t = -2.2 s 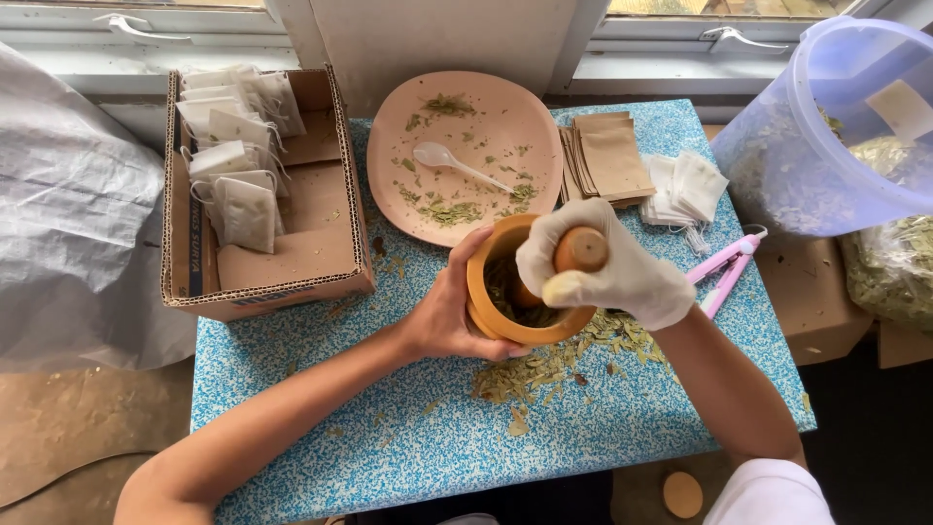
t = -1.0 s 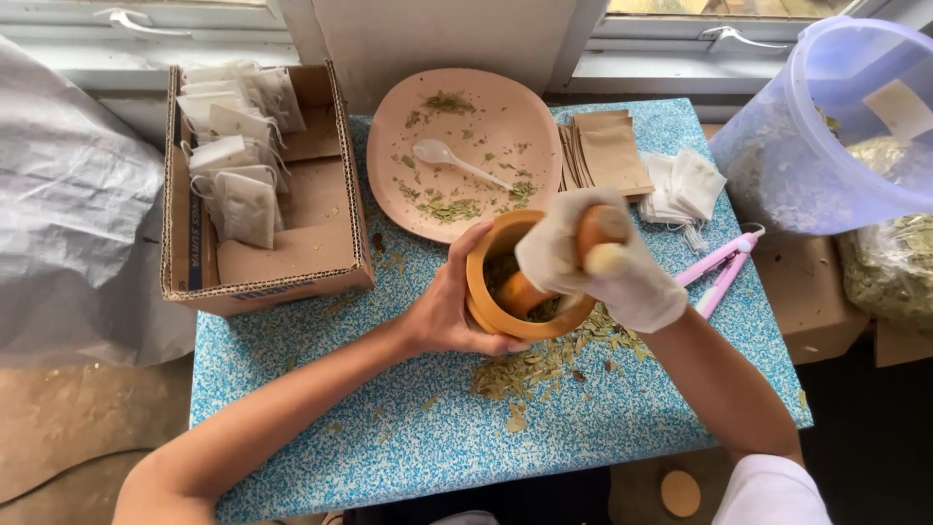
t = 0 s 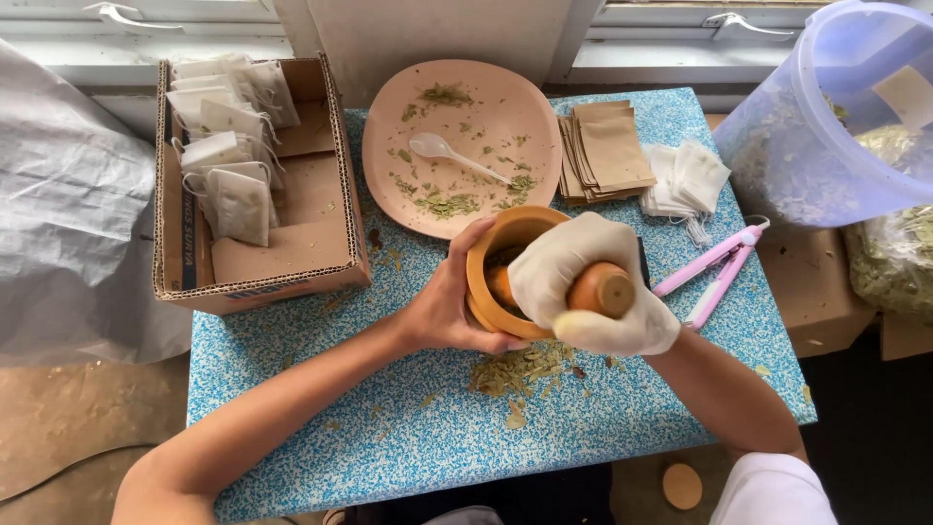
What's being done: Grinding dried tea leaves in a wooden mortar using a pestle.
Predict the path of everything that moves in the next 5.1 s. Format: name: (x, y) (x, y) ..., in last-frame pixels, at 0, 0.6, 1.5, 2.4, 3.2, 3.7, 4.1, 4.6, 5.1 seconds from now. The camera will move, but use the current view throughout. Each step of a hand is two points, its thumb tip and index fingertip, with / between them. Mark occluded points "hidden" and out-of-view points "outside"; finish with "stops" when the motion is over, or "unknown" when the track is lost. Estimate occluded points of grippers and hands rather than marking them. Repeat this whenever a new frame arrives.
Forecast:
wooden pestle: (571, 287) (557, 284) (582, 279) (563, 260) (562, 256) (561, 269) (553, 262) (558, 247) (560, 245)
right hand: (536, 337)/(560, 332) (523, 342)/(542, 322) (613, 339)/(592, 310) (547, 273)/(561, 279) (533, 263)/(550, 276) (507, 295)/(536, 301) (523, 308)/(546, 288) (545, 264)/(546, 262) (549, 262)/(548, 261)

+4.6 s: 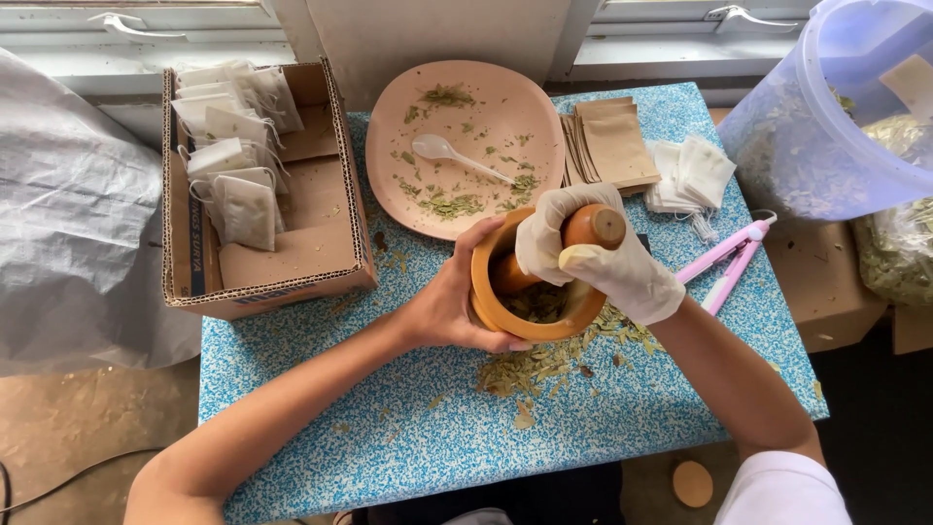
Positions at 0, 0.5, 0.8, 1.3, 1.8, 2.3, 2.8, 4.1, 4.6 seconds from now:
wooden pestle: (561, 246) (564, 245) (564, 262) (549, 281) (592, 263) (580, 284) (572, 253) (557, 257) (571, 259)
right hand: (549, 264)/(550, 261) (553, 263)/(552, 261) (514, 291)/(538, 283) (482, 318)/(526, 311) (571, 289)/(595, 292) (529, 288)/(560, 314) (540, 256)/(562, 267) (515, 292)/(537, 290) (520, 305)/(548, 295)

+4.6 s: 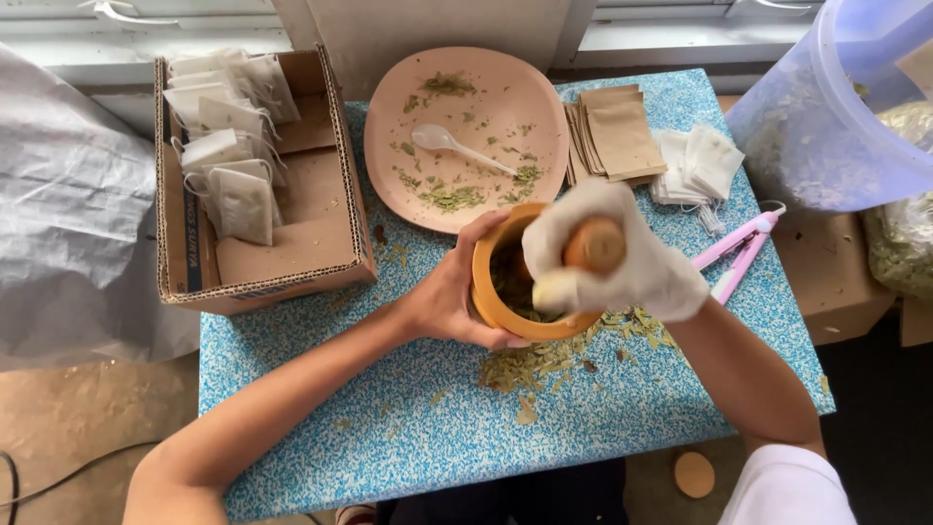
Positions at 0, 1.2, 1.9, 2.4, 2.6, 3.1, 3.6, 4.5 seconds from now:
wooden pestle: (577, 254) (585, 276) (579, 265) (612, 286) (589, 272) (620, 278) (578, 284) (581, 282)
right hand: (524, 302)/(553, 291) (527, 331)/(570, 314) (518, 296)/(554, 298) (562, 331)/(595, 339) (529, 293)/(558, 304) (593, 327)/(608, 330) (514, 319)/(560, 320) (521, 331)/(559, 328)

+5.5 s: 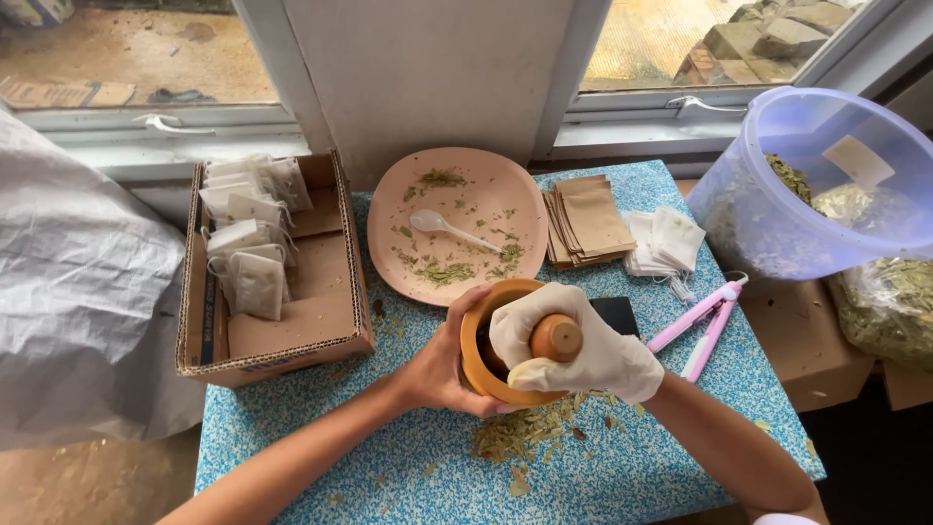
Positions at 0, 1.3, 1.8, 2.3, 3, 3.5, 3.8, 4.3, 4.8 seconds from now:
wooden pestle: (545, 340) (537, 346) (543, 336) (532, 350) (541, 366) (549, 346) (541, 336) (540, 344) (539, 349)
right hand: (499, 377)/(528, 373) (488, 392)/(517, 383) (500, 369)/(527, 364) (474, 386)/(516, 378) (479, 407)/(525, 400) (505, 384)/(539, 381) (486, 359)/(522, 364) (485, 368)/(523, 372) (478, 372)/(520, 377)

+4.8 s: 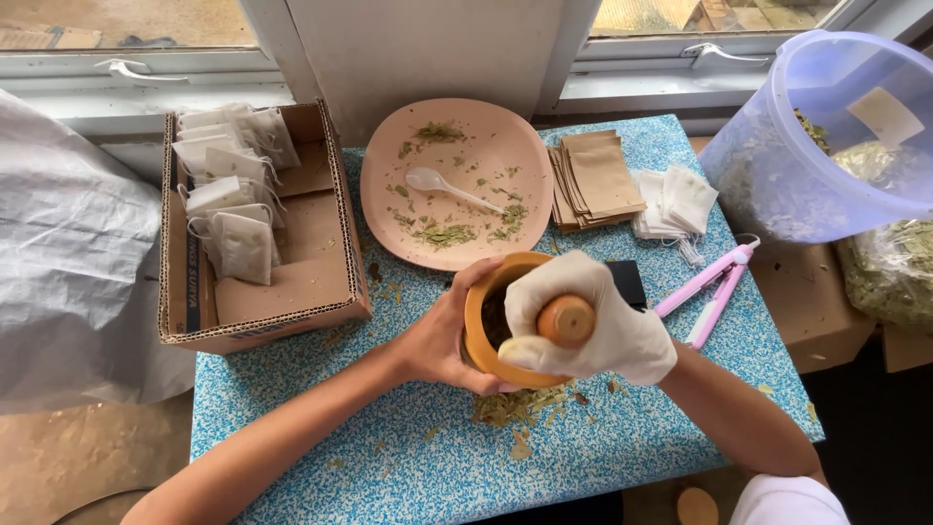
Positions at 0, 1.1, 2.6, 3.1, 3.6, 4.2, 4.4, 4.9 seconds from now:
wooden pestle: (555, 321) (569, 355) (559, 313) (558, 313) (566, 317) (585, 303) (557, 296) (537, 356)
right hand: (488, 347)/(533, 351) (531, 423)/(565, 402) (519, 339)/(539, 346) (502, 347)/(538, 346) (509, 342)/(546, 347) (574, 295)/(578, 310) (518, 291)/(539, 304) (469, 388)/(507, 379)

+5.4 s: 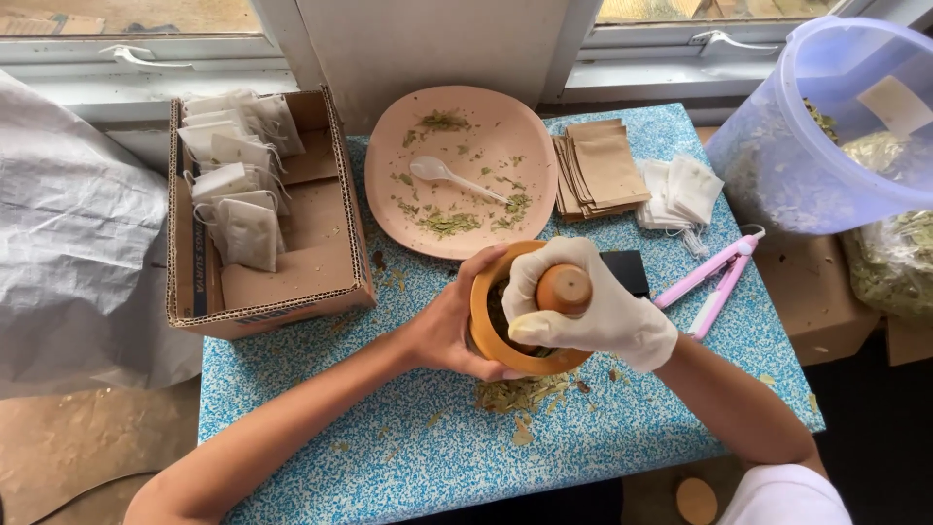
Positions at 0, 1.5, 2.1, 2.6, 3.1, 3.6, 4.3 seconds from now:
wooden pestle: (555, 298) (548, 349) (564, 307) (563, 304) (550, 337) (551, 344) (563, 312)
right hand: (499, 331)/(525, 329) (489, 400)/(538, 389) (528, 366)/(552, 348) (529, 361)/(547, 343) (488, 382)/(533, 366) (504, 424)/(539, 382) (526, 364)/(552, 346)

